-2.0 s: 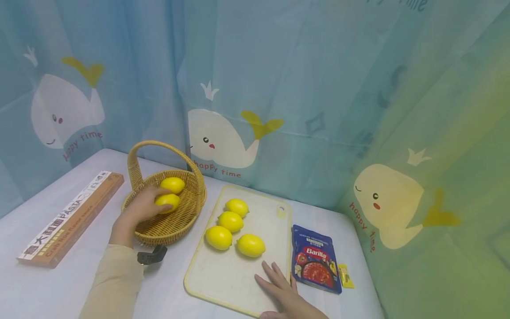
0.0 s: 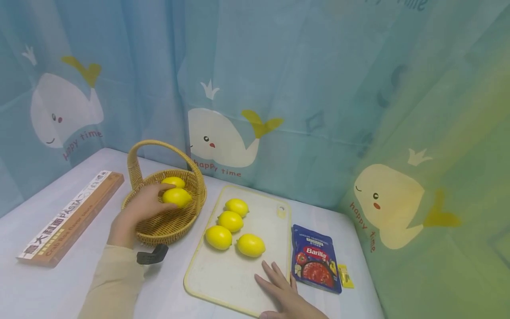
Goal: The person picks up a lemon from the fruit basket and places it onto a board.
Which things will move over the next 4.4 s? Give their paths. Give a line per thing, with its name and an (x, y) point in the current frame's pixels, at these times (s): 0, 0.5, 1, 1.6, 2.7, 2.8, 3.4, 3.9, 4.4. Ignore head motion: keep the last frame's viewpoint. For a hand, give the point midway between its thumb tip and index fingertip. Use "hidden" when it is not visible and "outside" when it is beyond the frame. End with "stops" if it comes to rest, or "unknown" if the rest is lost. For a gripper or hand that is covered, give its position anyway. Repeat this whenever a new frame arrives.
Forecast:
yellow lemon: (177, 198) (172, 198) (174, 209) (195, 222) (260, 220) (260, 220) (259, 224) (257, 227) (256, 229)
left hand: (185, 196) (182, 197) (184, 208) (206, 223) (270, 220) (270, 220) (270, 222) (269, 223) (267, 226)

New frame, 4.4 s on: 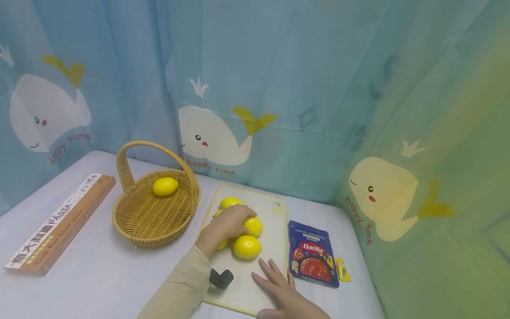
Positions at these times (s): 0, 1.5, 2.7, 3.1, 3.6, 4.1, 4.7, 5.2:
yellow lemon: (166, 186) (166, 186) (166, 186) (166, 186) (166, 186) (165, 187) (168, 188) (176, 192)
left hand: (263, 224) (260, 221) (256, 211) (217, 194) (181, 178) (181, 179) (182, 186) (181, 193)

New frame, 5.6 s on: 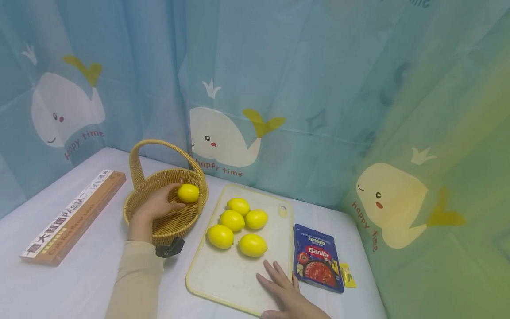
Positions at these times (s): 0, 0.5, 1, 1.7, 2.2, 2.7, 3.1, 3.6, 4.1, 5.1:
yellow lemon: (188, 193) (189, 197) (189, 201) (189, 203) (189, 205) (188, 206) (188, 204) (184, 201) (177, 195) (188, 197)
left hand: (192, 194) (194, 198) (197, 201) (201, 204) (201, 205) (202, 206) (201, 205) (197, 200) (190, 194) (202, 198)

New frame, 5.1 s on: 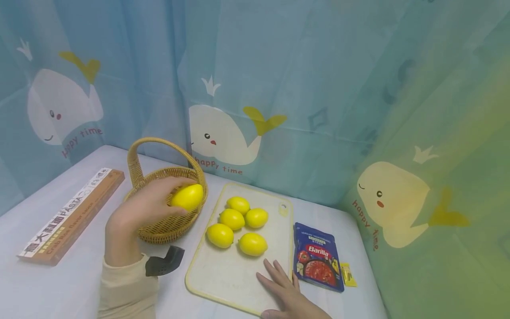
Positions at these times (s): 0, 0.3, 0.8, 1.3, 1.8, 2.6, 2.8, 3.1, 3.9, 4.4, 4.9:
yellow lemon: (187, 198) (192, 200) (203, 208) (218, 213) (243, 224) (258, 226) (258, 227) (258, 229) stops
left hand: (201, 198) (206, 201) (216, 209) (231, 215) (254, 223) (266, 226) (266, 227) stops

